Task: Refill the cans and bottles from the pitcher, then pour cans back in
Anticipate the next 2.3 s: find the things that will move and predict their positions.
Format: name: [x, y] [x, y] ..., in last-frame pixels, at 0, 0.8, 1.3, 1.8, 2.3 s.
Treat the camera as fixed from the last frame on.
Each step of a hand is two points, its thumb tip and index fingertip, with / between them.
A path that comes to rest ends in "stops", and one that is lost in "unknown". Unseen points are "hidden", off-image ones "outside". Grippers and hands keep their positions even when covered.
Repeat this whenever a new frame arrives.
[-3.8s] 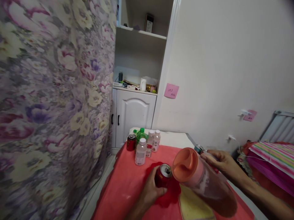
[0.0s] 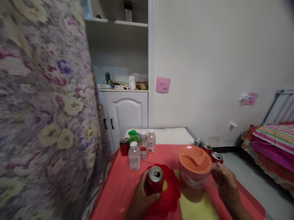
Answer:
right hand: [217, 165]/[216, 174] [222, 167]/[225, 181] [221, 165]/[222, 177] [222, 173]/[219, 167] [188, 215]/[187, 195]

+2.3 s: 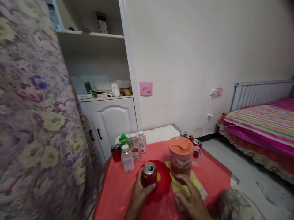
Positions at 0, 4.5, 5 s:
red soda can: [149, 175] [206, 156] [206, 156]
right hand: [178, 193]/[175, 178] [212, 161]/[213, 157] [206, 167]/[205, 168]

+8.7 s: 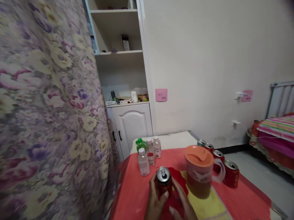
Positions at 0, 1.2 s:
right hand: [172, 205]/[173, 181] [171, 192]/[169, 175]

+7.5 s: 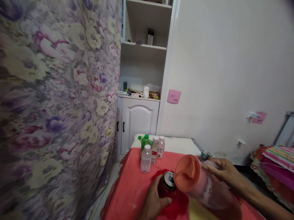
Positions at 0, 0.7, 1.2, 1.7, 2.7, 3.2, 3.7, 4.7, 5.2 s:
clear pitcher with orange lid: [207, 188] [208, 188] [209, 189] [208, 189] [210, 188] [210, 189] [212, 189] stops

